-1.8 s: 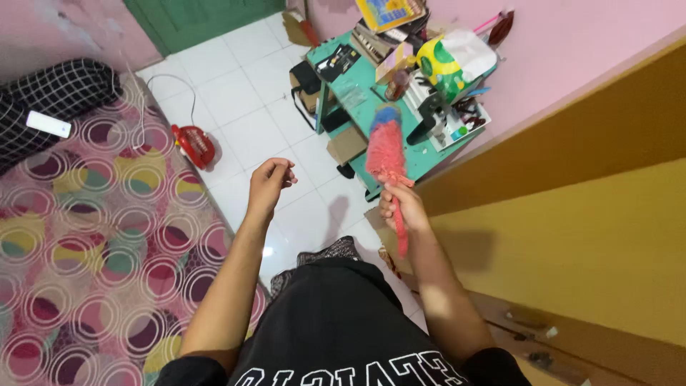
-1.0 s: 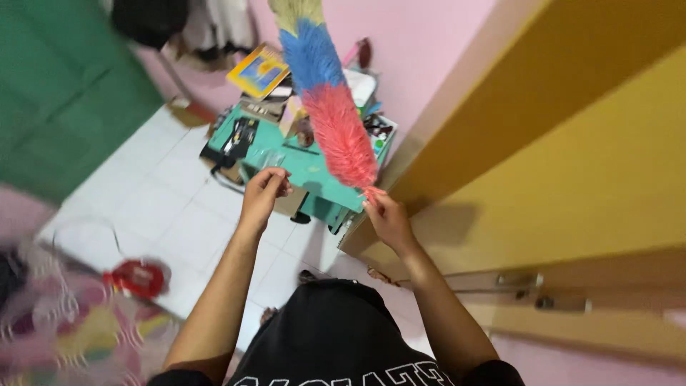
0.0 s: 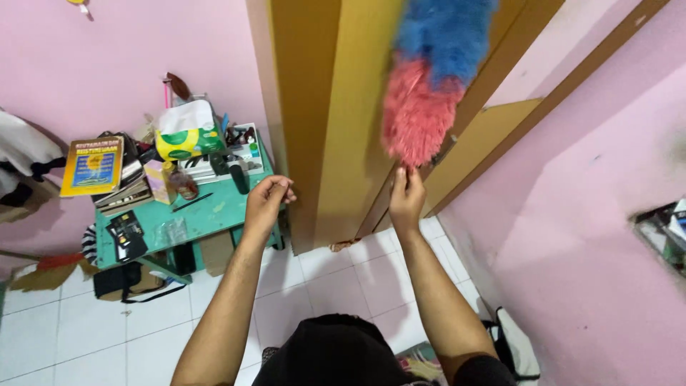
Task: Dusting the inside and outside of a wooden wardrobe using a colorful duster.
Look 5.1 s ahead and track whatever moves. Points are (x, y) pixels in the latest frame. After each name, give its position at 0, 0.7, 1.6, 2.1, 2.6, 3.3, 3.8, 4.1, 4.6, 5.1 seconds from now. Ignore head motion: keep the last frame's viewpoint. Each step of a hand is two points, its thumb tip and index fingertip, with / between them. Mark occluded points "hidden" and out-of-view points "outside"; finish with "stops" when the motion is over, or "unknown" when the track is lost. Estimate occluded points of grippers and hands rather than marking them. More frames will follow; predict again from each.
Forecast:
pink, blue and yellow duster: (431, 73) (470, 29) (474, 122) (468, 136) (479, 119) (460, 108) (458, 146) (451, 153) (362, 118) (292, 120)
yellow and brown wooden wardrobe door: (348, 118) (348, 118) (348, 118) (303, 20) (324, 27) (340, 62) (354, 102) (342, 128) (293, 157) (200, 188)
left hand: (284, 181)/(291, 184) (332, 147)/(335, 147) (383, 137)/(362, 128) (375, 145)/(361, 131) (374, 156)/(369, 163) (358, 188)/(351, 199) (349, 228)/(343, 235) (328, 258)/(331, 262) (277, 300)/(281, 310) (235, 312)/(248, 316)
right hand: (399, 170)/(395, 171) (427, 129)/(419, 131) (438, 201)/(429, 209) (435, 213)/(427, 220) (435, 195)/(425, 192) (411, 177)/(402, 175) (407, 200)/(399, 200) (400, 214)/(391, 211) (350, 221)/(346, 233) (309, 224)/(298, 225)

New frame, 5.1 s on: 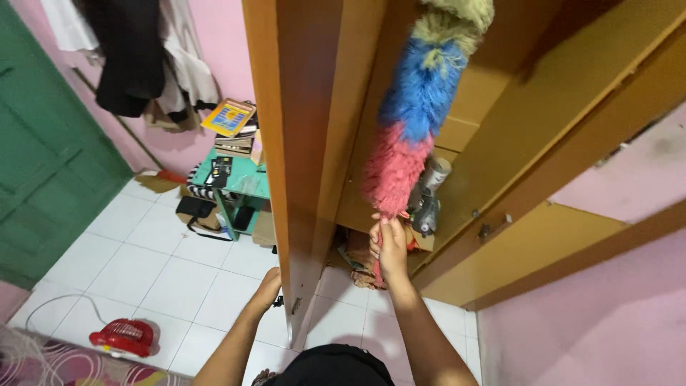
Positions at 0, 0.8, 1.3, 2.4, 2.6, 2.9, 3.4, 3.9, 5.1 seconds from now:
pink, blue and yellow duster: (411, 123) (353, 78) (335, 37) (325, 98) (278, 149) (301, 142) (276, 144) (259, 163) (263, 126)
yellow and brown wooden wardrobe door: (311, 155) (294, 139) (381, 211) stops
left hand: (290, 268)/(297, 279) (217, 178)/(229, 152) (266, 219)/(193, 149) (336, 304)/(280, 290) (338, 316)/(295, 301) (347, 330)/(308, 316) (342, 342)/(298, 335) (337, 302)/(296, 298) (333, 288)/(301, 279)
right hand: (385, 219)/(375, 217) (345, 175)/(342, 187) (324, 153)/(310, 153) (330, 202)/(319, 201) (328, 229)/(319, 231) (342, 218)/(336, 223) (326, 218)/(317, 218) (330, 201)/(323, 199) (319, 198)/(308, 191)

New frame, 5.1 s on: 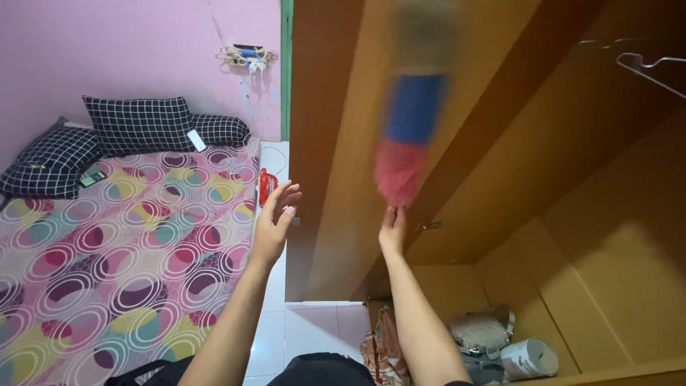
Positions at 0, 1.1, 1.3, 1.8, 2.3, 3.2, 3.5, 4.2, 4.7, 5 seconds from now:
pink, blue and yellow duster: (411, 123) (387, 124) (451, 130) (452, 129) (443, 125) (405, 109) (475, 106) (450, 113) (463, 137) (342, 146)
left hand: (292, 208)/(289, 183) (287, 212)/(290, 190) (286, 211)/(290, 190) (288, 208)/(294, 189) (288, 208)/(296, 189) (288, 211)/(298, 195) (288, 211)/(297, 195) (289, 214)/(296, 198) (287, 212)/(292, 197) (282, 213)/(287, 196)
right hand: (390, 207)/(392, 197) (378, 208)/(378, 202) (382, 205)/(380, 203) (385, 205)/(385, 200) (385, 205)/(381, 200) (381, 195)/(383, 190) (399, 188)/(397, 183) (389, 195)/(386, 191) (389, 210)/(386, 209) (364, 221)/(366, 216)

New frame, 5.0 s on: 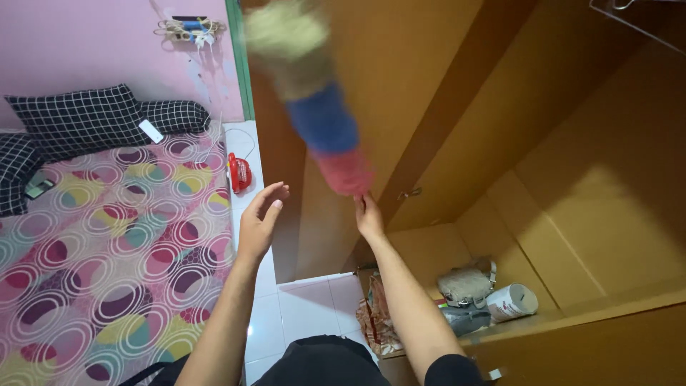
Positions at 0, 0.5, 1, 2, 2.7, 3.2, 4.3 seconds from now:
pink, blue and yellow duster: (325, 123) (375, 138) (382, 145) (378, 156) (325, 174) (342, 170) (377, 129)
left hand: (280, 203)/(282, 185) (256, 208)/(257, 189) (250, 217)/(249, 199) (241, 222)/(239, 205) (241, 218)/(241, 201) (242, 216)/(244, 200) (249, 216)/(252, 199)
right hand: (357, 198)/(358, 193) (350, 214)/(348, 209) (344, 210)/(344, 219) (334, 218)/(333, 223) (323, 229)/(324, 238) (330, 227)/(328, 228) (328, 188)/(324, 190)

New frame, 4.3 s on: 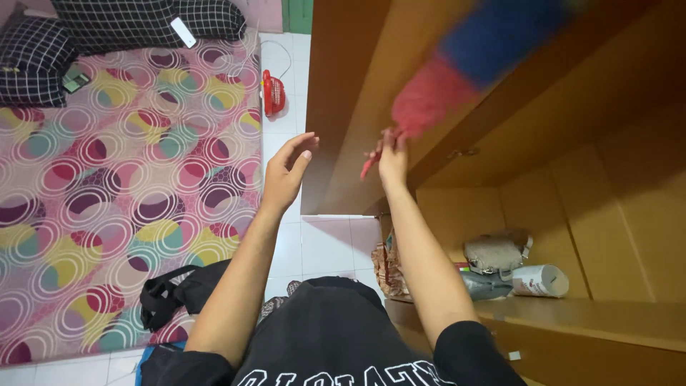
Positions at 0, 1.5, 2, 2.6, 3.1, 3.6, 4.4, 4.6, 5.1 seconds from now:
pink, blue and yellow duster: (466, 66) (446, 76) (440, 79) (407, 88) (403, 88) (406, 85) (443, 53) (503, 19) (602, 10)
left hand: (309, 155)/(312, 135) (293, 160)/(294, 141) (290, 160)/(292, 142) (287, 160)/(289, 141) (287, 160)/(290, 142) (293, 161)/(296, 142) (342, 163)/(344, 144) (355, 166)/(357, 146) (377, 160)/(381, 139)
right hand: (389, 131)/(384, 133) (378, 140)/(374, 143) (377, 145)/(374, 149) (368, 153)/(366, 155) (363, 159)/(363, 161) (375, 161)/(375, 157) (425, 137)/(420, 140) (438, 125)/(435, 118) (482, 118)/(472, 113)

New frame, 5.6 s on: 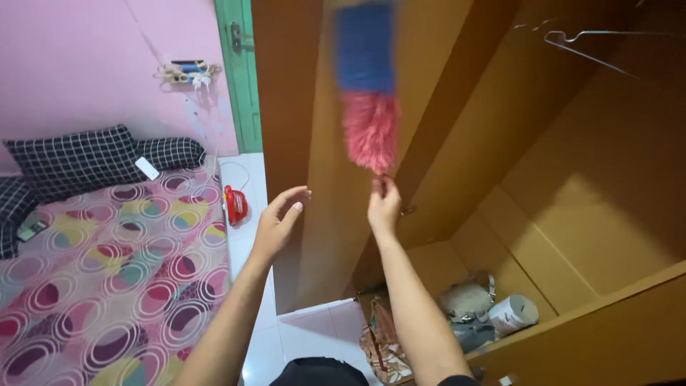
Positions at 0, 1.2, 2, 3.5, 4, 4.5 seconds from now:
pink, blue and yellow duster: (368, 91) (375, 90) (439, 78) (425, 129) (336, 148) (352, 152)
left hand: (298, 205)/(303, 189) (292, 208)/(299, 193) (294, 210)/(296, 193) (279, 214)/(283, 200) (258, 213)/(264, 199) (258, 218)/(266, 205)
right hand: (377, 179)/(376, 175) (373, 181)/(369, 174) (390, 165)/(384, 161) (361, 202)/(358, 202) (329, 217)/(326, 216) (318, 228)/(322, 221)

